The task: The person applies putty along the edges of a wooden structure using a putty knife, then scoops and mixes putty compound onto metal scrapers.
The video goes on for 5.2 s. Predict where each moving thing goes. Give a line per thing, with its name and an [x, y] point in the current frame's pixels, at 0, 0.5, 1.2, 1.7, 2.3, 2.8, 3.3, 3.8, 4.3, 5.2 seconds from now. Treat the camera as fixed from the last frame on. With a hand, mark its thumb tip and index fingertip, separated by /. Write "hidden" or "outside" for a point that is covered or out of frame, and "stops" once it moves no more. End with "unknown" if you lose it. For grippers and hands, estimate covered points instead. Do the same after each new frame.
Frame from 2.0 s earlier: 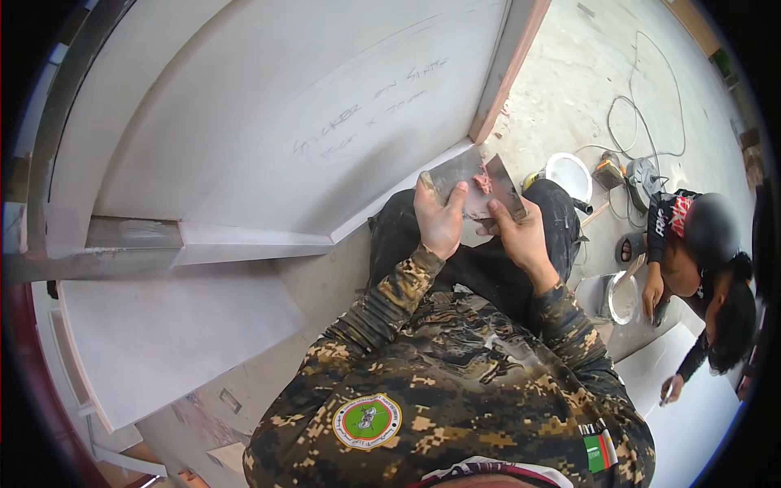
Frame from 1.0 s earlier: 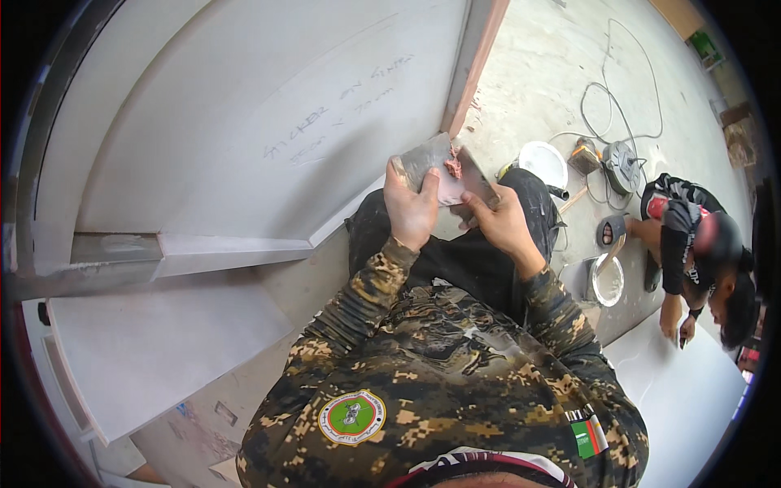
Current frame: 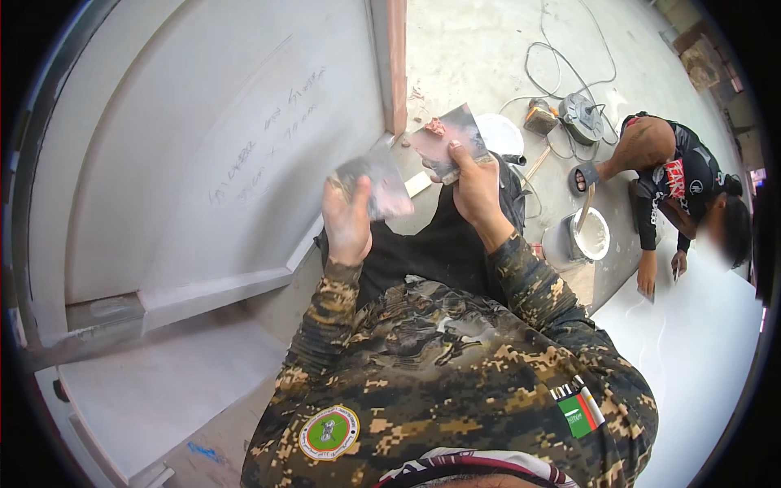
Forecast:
metal putty scraper: [373, 185] [374, 154] [341, 286] [322, 297] [315, 306] [325, 264] [334, 256] [343, 248] [318, 265] [338, 157]
metal putty scraper: [448, 143] [421, 197] [340, 250] [299, 278] hidden hidden hidden [340, 223] [306, 228] [389, 144]
left hand: [379, 182]/[374, 169] [371, 149]/[358, 141] [321, 279]/[331, 271] [304, 294]/[310, 284] [303, 301]/[308, 290] [307, 263]/[313, 253] [304, 271]/[310, 262] [324, 244]/[332, 235] [291, 261]/[305, 237] [332, 160]/[329, 145]
right hand: [453, 145]/[443, 139] [425, 204]/[427, 201] [354, 252]/[365, 226] [191, 414]/[140, 372] [174, 442]/[125, 406] [188, 381]/[141, 334] [257, 350]/[247, 347] [292, 372]/[283, 367] [341, 211]/[336, 196] [398, 139]/[390, 118]

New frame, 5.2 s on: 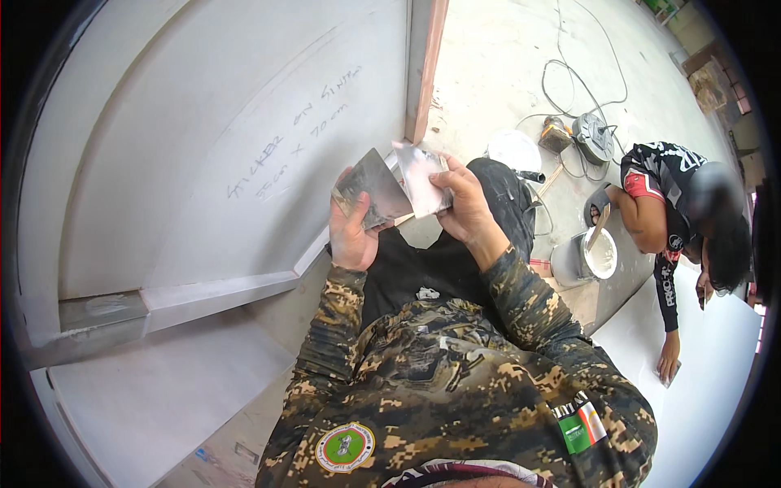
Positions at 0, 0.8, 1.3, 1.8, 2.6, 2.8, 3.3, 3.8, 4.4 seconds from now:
metal putty scraper: [372, 189] [360, 192] [363, 216] [384, 206] [381, 202] [388, 199] [392, 209] [367, 183] [373, 186]
metal putty scraper: [423, 181] [406, 223] [447, 190] [421, 221] [453, 210] [438, 217] [443, 182] [435, 215] [449, 207]
left hand: [367, 193]/[362, 174] [348, 200]/[340, 186] [351, 217]/[351, 201] [395, 209]/[378, 189] [381, 208]/[366, 186] [389, 204]/[374, 182] [396, 210]/[393, 194] [369, 191]/[358, 176] [377, 192]/[362, 180]
right hand: [434, 178]/[426, 153] [426, 246]/[394, 225] [453, 195]/[455, 162] [421, 200]/[417, 202] [453, 182]/[423, 207] [436, 194]/[413, 211] [445, 190]/[456, 167] [434, 221]/[442, 197] [457, 217]/[462, 198]

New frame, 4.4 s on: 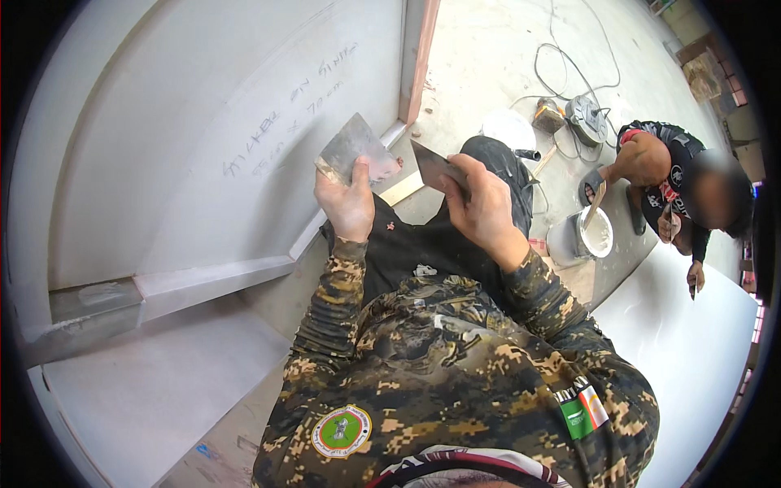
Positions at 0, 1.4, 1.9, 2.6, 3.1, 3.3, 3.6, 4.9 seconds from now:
metal putty scraper: [359, 152] [378, 175] [392, 157] [396, 166] [392, 176] [409, 165] [436, 132] [429, 158]
metal putty scraper: [438, 170] [453, 178] [415, 205] [430, 198] [489, 154] [512, 133] [513, 112] [483, 24]
left hand: [363, 159]/[347, 148] [379, 183]/[371, 166] [399, 169]/[385, 155] [394, 168]/[384, 154] [390, 173]/[378, 161] [402, 159]/[395, 150] [431, 122]/[425, 120] [425, 150]/[420, 147]
right hand: [448, 181]/[452, 159] [461, 172]/[471, 146] [435, 226]/[428, 192] [444, 226]/[438, 200] [499, 149]/[489, 135] [520, 131]/[510, 119] [521, 111]/[507, 103] [495, 35]/[489, 38]

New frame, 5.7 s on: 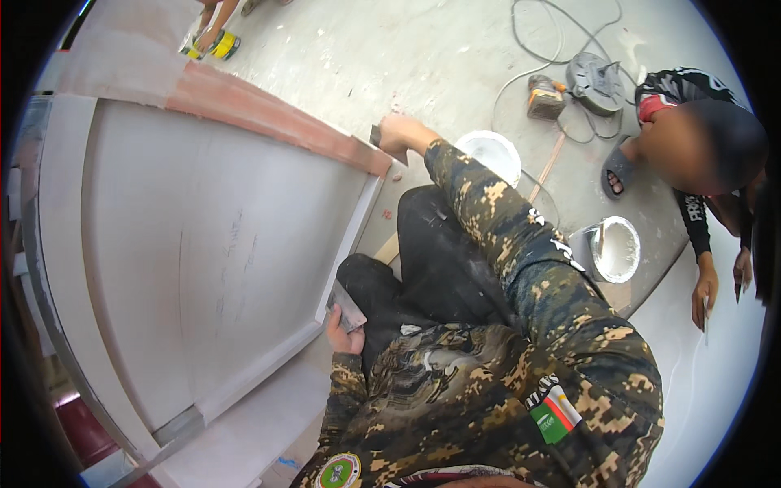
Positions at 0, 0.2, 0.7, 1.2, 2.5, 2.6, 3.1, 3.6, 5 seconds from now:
metal putty scraper: [345, 306] [346, 315] [334, 330] [328, 374] hidden hidden hidden hidden hidden
metal putty scraper: [381, 139] [400, 86] hidden [401, 309] [485, 411] outside hidden hidden hidden
left hand: [334, 307]/[338, 296] [334, 316]/[339, 303] [317, 330]/[323, 311] [311, 380]/[317, 359] unknown
right hand: [386, 144]/[386, 144] [404, 85]/[408, 72] unknown

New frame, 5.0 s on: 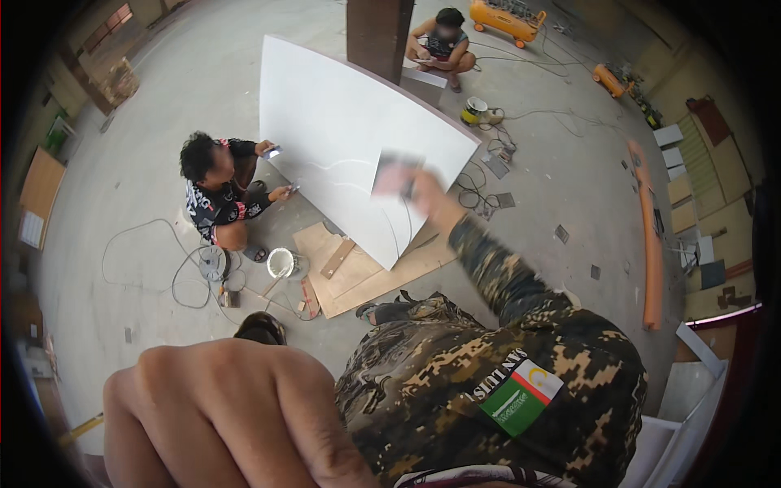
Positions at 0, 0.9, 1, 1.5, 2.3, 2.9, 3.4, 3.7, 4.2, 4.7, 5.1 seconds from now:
metal putty scraper: hidden hidden hidden hidden [276, 487] [295, 463] [315, 462] [328, 463] [291, 475] [302, 462] [297, 465]
metal putty scraper: [397, 176] [299, 361] [298, 360] [306, 363] outside outside outside [296, 482] [290, 459] [287, 451] [304, 451]
left hand: outside outside outside outside [268, 483]/[273, 477] [335, 476]/[318, 480] [318, 462]/[302, 457] [319, 472]/[315, 458] [290, 483]/[288, 480] [297, 469]/[294, 469] [298, 473]/[297, 473]
right hand: [402, 174]/[394, 171] [296, 357]/[298, 353] [294, 357]/[296, 354] [302, 360]/[301, 357] [304, 479]/outside outside [335, 481]/outside [306, 466]/outside [314, 442]/[292, 463] [301, 437]/[286, 455] [321, 438]/[305, 457]

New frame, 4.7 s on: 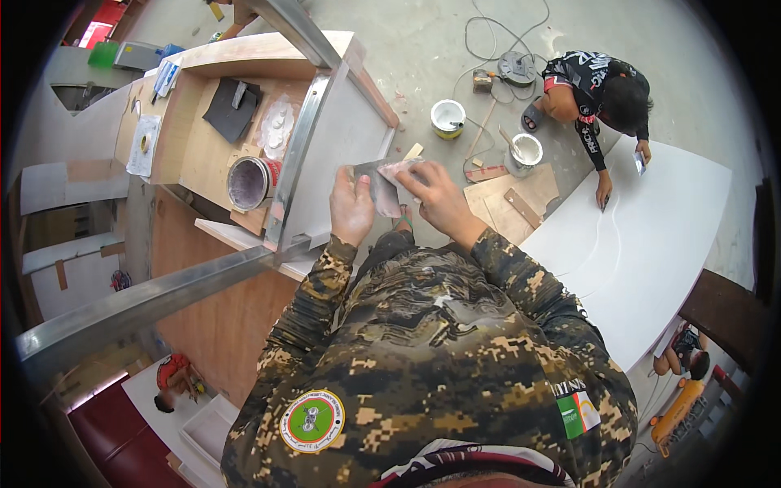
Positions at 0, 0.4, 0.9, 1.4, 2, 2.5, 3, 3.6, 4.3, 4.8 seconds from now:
metal putty scraper: [377, 188] [366, 176] [360, 186] [369, 181] [376, 179] [376, 166] [379, 172] [366, 176] [393, 185] [408, 213]
metal putty scraper: [400, 171] [400, 196] [424, 169] [418, 188] [420, 170] [426, 208] [435, 163] [416, 194] [418, 193] [483, 98]
left hand: [365, 177]/[362, 171] [354, 175]/[350, 170] [345, 182]/[342, 177] [367, 183]/[353, 169] [361, 170]/[360, 161] [362, 160]/[359, 152] [377, 174]/[364, 161] [363, 175]/[344, 165] [386, 183]/[397, 188] [395, 194]/[395, 219]
right hand: [421, 196]/[399, 171] [419, 224]/[396, 199] [428, 179]/[422, 161] [424, 184]/[428, 166] [431, 170]/[436, 156] [437, 206]/[436, 192] [436, 170]/[443, 156] [421, 203]/[417, 190] [422, 186]/[431, 170] [489, 97]/[501, 85]

